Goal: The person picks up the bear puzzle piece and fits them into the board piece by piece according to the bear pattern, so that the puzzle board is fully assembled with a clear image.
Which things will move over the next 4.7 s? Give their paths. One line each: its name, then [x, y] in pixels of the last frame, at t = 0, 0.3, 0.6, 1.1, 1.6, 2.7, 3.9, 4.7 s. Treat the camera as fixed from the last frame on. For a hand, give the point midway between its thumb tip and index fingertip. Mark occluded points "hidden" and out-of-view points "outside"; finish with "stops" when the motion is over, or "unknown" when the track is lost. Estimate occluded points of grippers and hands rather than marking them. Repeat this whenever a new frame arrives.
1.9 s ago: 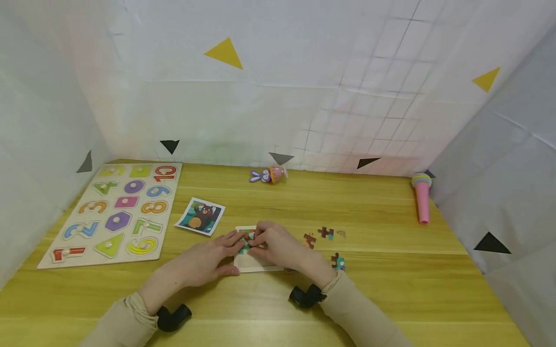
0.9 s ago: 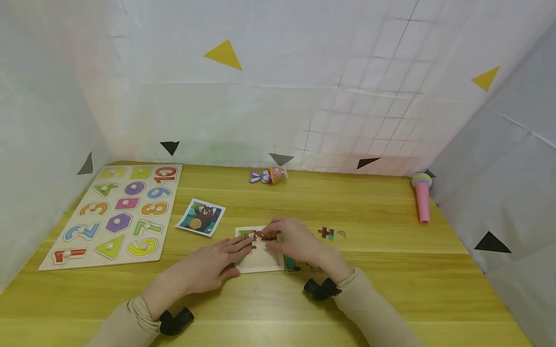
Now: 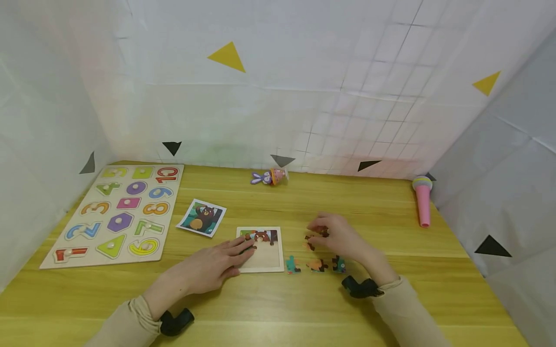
brown and orange center puzzle piece: [310, 242] [310, 242] [310, 242] [309, 241] [309, 242] [304, 239] [268, 246] [261, 247]
right hand: [313, 237] [319, 243] [318, 247] [318, 246] [318, 246] [315, 241] [279, 245] [270, 248]

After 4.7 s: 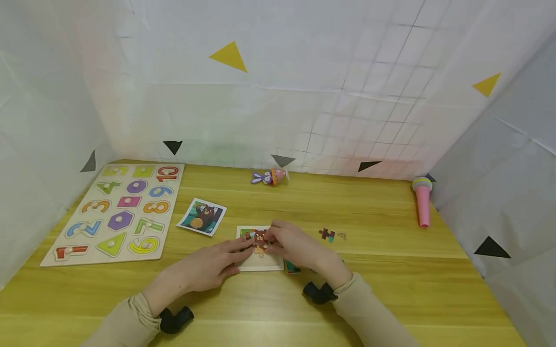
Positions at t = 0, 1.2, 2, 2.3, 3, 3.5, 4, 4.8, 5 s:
right hand: [270, 248] [269, 248] [270, 249] [270, 248] [310, 232] [339, 235] stops

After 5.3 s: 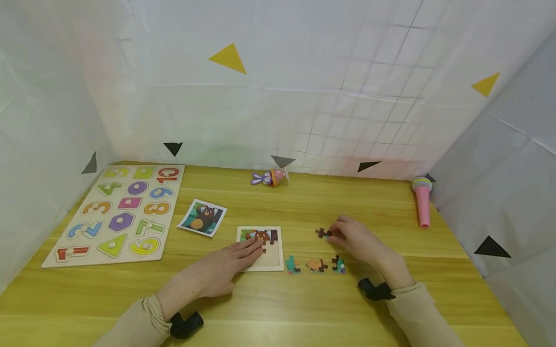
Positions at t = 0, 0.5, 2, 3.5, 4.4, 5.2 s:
dark brown and teal puzzle piece: [323, 233] [285, 239] [274, 244] [274, 245] [274, 245] [277, 241]
left hand: [253, 262] [254, 262] [266, 260] unknown
right hand: [333, 237] [296, 242] [281, 249] [281, 250] [284, 254] [304, 257]

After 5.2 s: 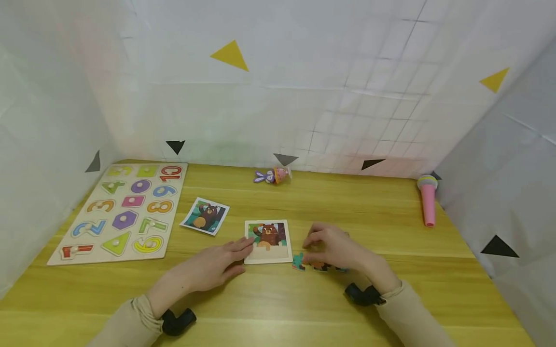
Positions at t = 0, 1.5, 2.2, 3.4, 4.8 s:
teal corner puzzle piece: [298, 260] [300, 259] [274, 243] [255, 247] [254, 253]
right hand: [307, 256] [309, 266] [283, 248] [266, 252] [266, 255]

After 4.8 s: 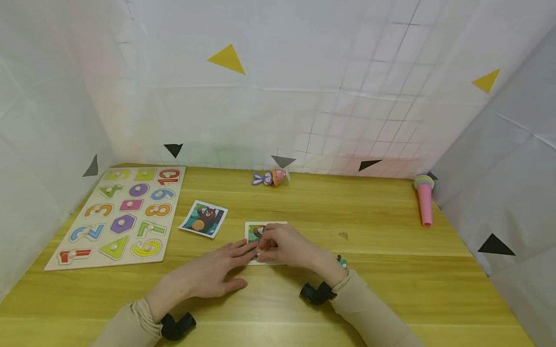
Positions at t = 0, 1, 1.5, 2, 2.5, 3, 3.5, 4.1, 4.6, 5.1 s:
right hand: [264, 256] [267, 255] [268, 257] [280, 257] [311, 255] [330, 267] [326, 262] stops

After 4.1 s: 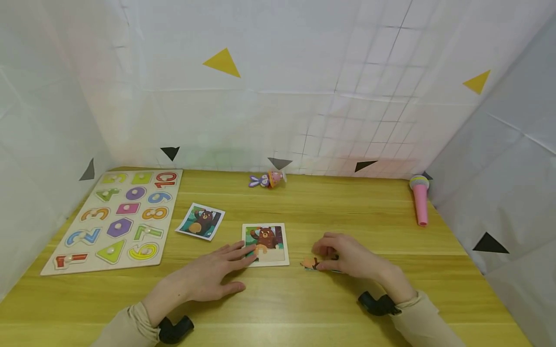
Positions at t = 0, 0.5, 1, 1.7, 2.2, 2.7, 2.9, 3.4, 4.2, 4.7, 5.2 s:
orange bear belly puzzle piece: [310, 263] [309, 259] [311, 258] [283, 250] [270, 253] [267, 254] stops
right hand: [320, 262] [319, 263] [319, 262] [294, 253] [280, 256] [276, 257] stops

